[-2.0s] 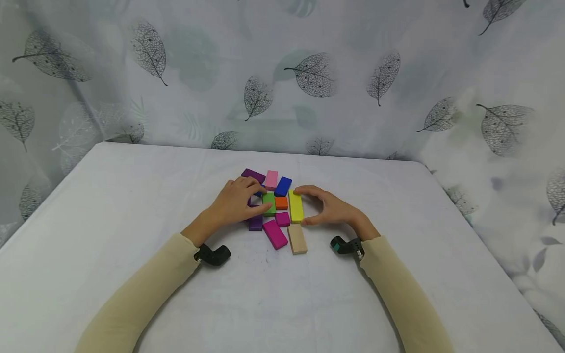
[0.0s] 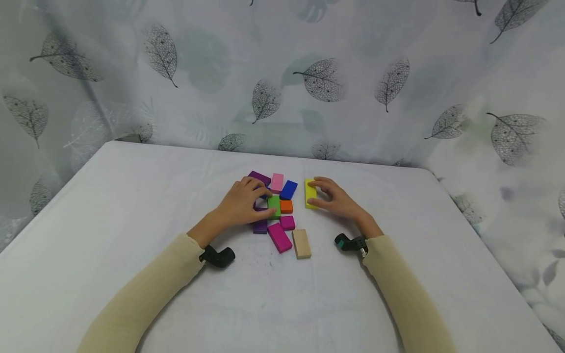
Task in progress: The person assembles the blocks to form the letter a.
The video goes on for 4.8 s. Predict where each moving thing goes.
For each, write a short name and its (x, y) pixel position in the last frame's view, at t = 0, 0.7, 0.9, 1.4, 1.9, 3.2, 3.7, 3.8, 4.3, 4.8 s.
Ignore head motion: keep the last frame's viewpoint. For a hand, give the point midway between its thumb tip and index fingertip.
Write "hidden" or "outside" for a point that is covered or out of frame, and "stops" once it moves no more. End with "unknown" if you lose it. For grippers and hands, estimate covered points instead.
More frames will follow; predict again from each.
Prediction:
green block: (275, 206) (274, 206) (274, 206) (273, 207) (271, 205) (272, 198) (283, 196) (286, 195) (295, 190) (303, 190)
left hand: (274, 204) (282, 206) (283, 206) (282, 206) (279, 205) (274, 199) (284, 197) (286, 196) (296, 192) (304, 191)

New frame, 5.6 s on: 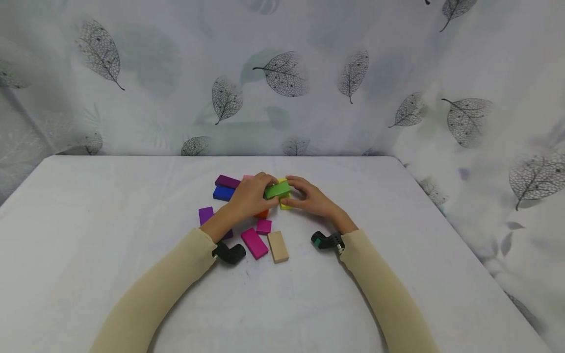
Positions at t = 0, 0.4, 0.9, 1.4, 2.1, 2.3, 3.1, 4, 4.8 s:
green block: (278, 190) (273, 188) (267, 184) stops
light pink block: (247, 178) (243, 176) (237, 175) (233, 174) (227, 174) stops
plum purple block: (227, 181) (223, 181) (217, 182) (215, 182) (207, 185) stops
blue block: (224, 194) (220, 194) (215, 195) (213, 196) (210, 195) (210, 195) (210, 195) (210, 195) hidden
left hand: (280, 192) (275, 189) (269, 185) (268, 185) (263, 184) (263, 184) (263, 184) (255, 183) (252, 184)

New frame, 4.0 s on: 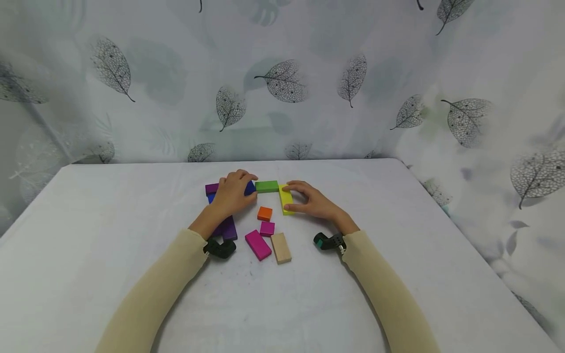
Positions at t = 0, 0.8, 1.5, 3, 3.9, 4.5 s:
blue block: (250, 188) (248, 188) (246, 190) (250, 202) (245, 201) (242, 196)
left hand: (258, 186) (255, 188) (253, 189) (257, 205) (253, 205) (247, 203)

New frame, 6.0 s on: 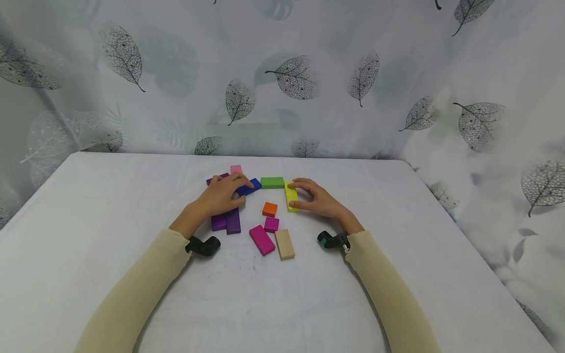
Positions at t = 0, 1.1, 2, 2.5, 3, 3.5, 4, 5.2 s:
small orange block: (269, 209) (269, 209) (269, 209) (270, 209) (271, 209) (279, 208) (286, 213) (291, 215)
left hand: (249, 192) (254, 192) (272, 205) (272, 211) (274, 211) (281, 210) (288, 215) (293, 218)

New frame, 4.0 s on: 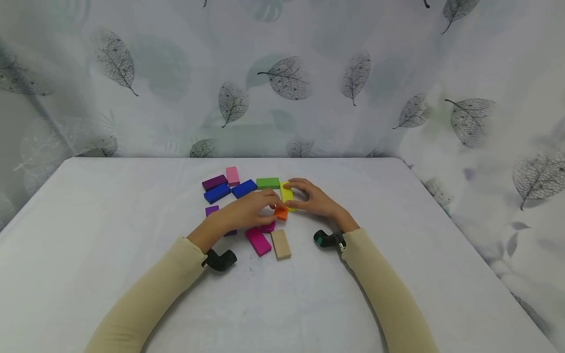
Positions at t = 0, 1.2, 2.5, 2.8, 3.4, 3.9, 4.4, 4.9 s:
left hand: (283, 215) (288, 218) (291, 218) (291, 217) (291, 221) (289, 232) (283, 242) (282, 244)

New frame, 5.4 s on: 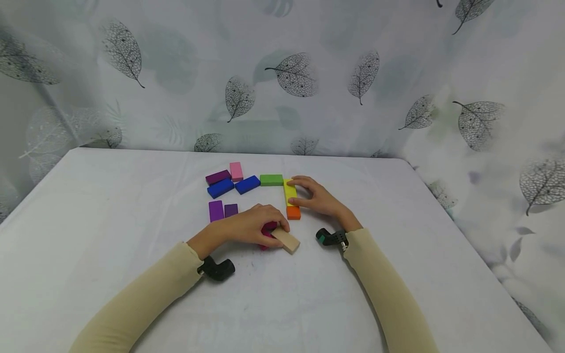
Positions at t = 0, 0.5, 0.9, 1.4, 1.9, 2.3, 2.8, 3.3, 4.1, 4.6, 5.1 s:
natural wood block: (285, 239) (285, 239) (287, 236) (284, 228) (279, 216) (274, 207) (271, 205) (271, 206) (273, 209) stops
left hand: (287, 239) (287, 240) (288, 236) (286, 228) (282, 216) (276, 209) (272, 207) (273, 208) (274, 209) stops

